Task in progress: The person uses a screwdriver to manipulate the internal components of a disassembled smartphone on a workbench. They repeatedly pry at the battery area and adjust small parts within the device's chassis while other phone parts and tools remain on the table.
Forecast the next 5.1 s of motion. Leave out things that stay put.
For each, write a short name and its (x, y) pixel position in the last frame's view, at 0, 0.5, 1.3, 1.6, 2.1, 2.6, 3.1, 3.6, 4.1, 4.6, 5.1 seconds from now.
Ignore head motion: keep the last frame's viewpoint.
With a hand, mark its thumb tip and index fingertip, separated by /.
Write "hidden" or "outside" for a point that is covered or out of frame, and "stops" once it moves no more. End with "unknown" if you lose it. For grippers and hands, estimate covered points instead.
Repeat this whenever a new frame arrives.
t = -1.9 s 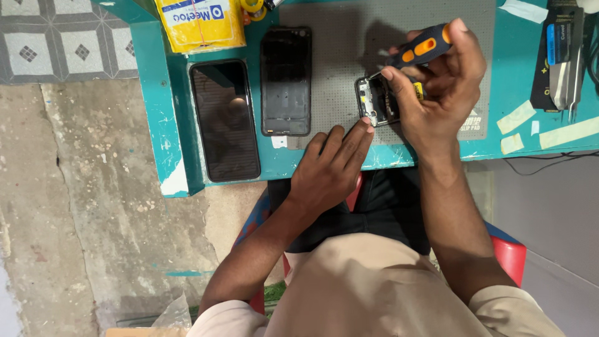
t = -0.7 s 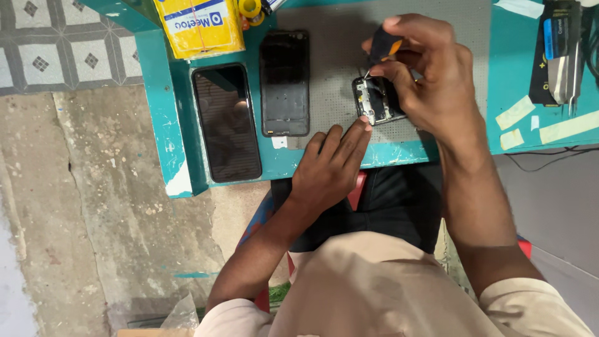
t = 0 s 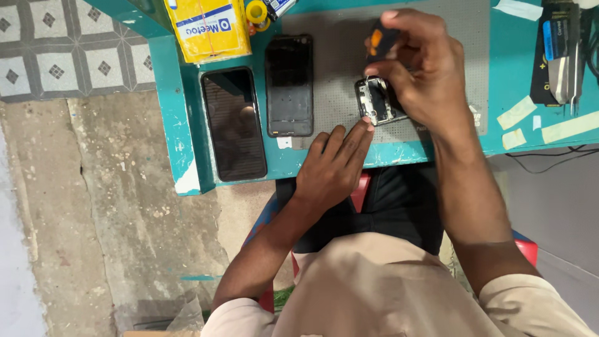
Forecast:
black and orange screwdriver: (379, 43) (388, 43) (393, 63) (382, 52) (376, 56) (382, 48) (389, 44) (388, 40) (391, 36) (387, 33) (396, 32)
right hand: (371, 58)/(387, 25) (365, 77)/(398, 20) (366, 81)/(393, 33) (387, 71)/(393, 28) (379, 74)/(386, 32) (378, 72)/(395, 29) (380, 67)/(401, 19) (379, 69)/(398, 16) (373, 73)/(406, 12) (377, 65)/(400, 10) (384, 62)/(411, 7)

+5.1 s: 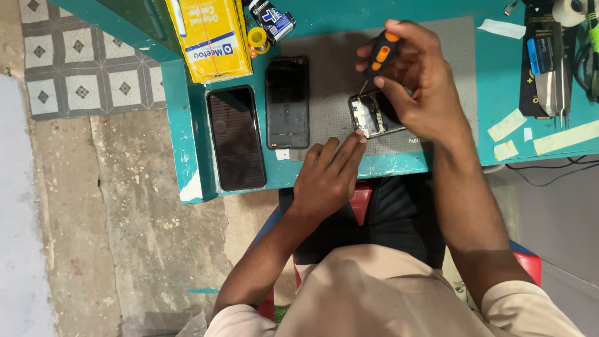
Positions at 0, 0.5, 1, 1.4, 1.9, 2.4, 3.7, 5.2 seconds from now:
black and orange screwdriver: (380, 54) (378, 50) (379, 46) (378, 49) (384, 46) (440, 26) (406, 43) (422, 99)
left hand: (352, 159)/(361, 137) (350, 115)/(327, 71) (351, 111)/(334, 69) (350, 111)/(336, 70) (351, 111)/(337, 70) (357, 96)/(351, 90) (273, 116)/(273, 108) (370, 173)/(363, 143)
right hand: (373, 81)/(389, 33) (365, 79)/(386, 27) (368, 74)/(392, 20) (362, 78)/(393, 27) (368, 72)/(404, 27) (406, 50)/(488, 8) (397, 64)/(451, 24) (392, 122)/(453, 78)

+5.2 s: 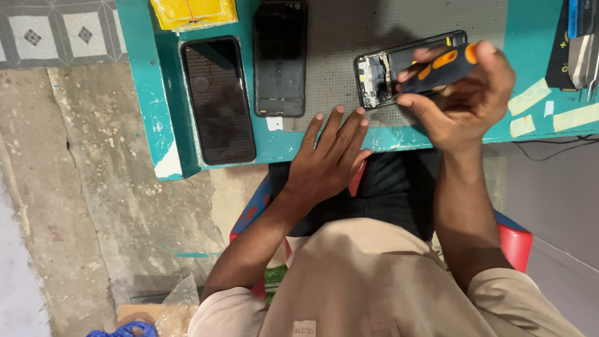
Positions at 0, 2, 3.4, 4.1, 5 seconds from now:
black and orange screwdriver: (438, 71) (428, 86) (399, 105) (406, 76) (417, 80)
right hand: (399, 97)/(481, 45) (404, 106)/(449, 60) (373, 120)/(418, 76) (379, 99)/(432, 49) (385, 102)/(452, 53)

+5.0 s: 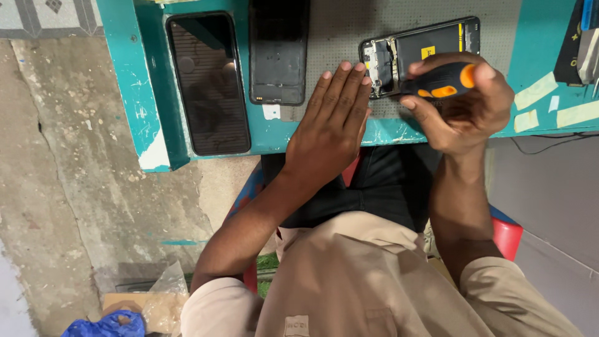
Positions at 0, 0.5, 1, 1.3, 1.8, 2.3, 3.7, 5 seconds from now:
black and orange screwdriver: (438, 82) (401, 83) (398, 90) (415, 84) (412, 85) (410, 79) (405, 81) (422, 66)
right hand: (398, 99)/(485, 62) (375, 114)/(412, 71) (383, 100)/(410, 74) (405, 93)/(434, 69) (397, 97)/(429, 70) (384, 105)/(429, 63) (398, 96)/(428, 62) (387, 96)/(450, 55)

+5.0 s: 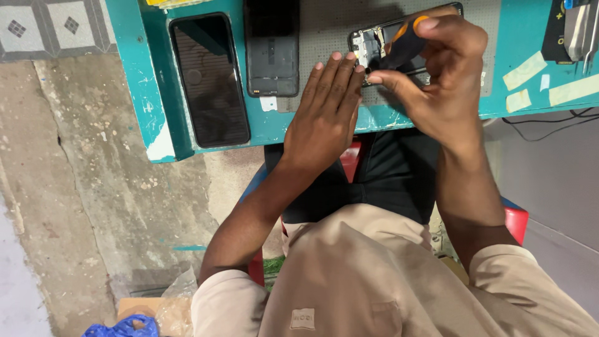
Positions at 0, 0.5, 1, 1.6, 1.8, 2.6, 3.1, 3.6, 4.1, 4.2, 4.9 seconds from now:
black and orange screwdriver: (402, 46) (404, 48) (395, 49) (390, 65) (389, 59) (402, 46) (404, 50) (403, 57) (399, 60) (399, 58) (402, 49)
right hand: (373, 80)/(425, 32) (371, 84)/(431, 31) (370, 77)/(412, 32) (368, 89)/(397, 48) (384, 82)/(400, 46) (372, 78)/(425, 35) (370, 83)/(429, 32) (374, 81)/(423, 32) (376, 90)/(418, 38) (374, 85)/(418, 31) (386, 78)/(425, 32)

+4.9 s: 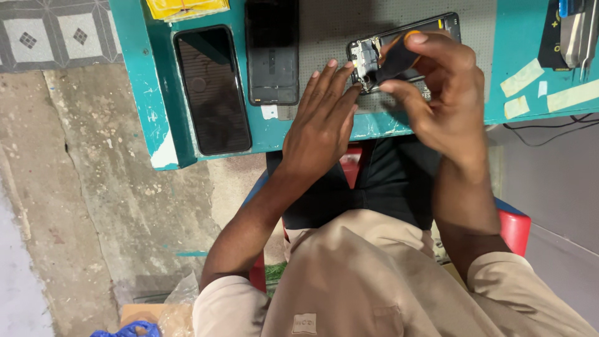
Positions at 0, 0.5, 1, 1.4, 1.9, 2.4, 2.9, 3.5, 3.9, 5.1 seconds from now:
black and orange screwdriver: (396, 59) (397, 58) (406, 56) (395, 68) (390, 75) (388, 89) (392, 93) (390, 84) (392, 86) (394, 95)
left hand: (355, 108)/(357, 85) (353, 110)/(360, 86) (351, 110)/(360, 85) (354, 113)/(360, 94) (358, 111)/(363, 91) (363, 102)/(363, 92) (365, 102)/(362, 97) (367, 97)/(364, 92) stops
right hand: (382, 87)/(416, 42) (376, 89)/(416, 40) (387, 81)/(427, 38) (371, 92)/(406, 44) (371, 95)/(402, 56) (368, 106)/(398, 75) (372, 109)/(402, 82) (383, 102)/(397, 70) (374, 101)/(399, 72) (370, 104)/(409, 78)

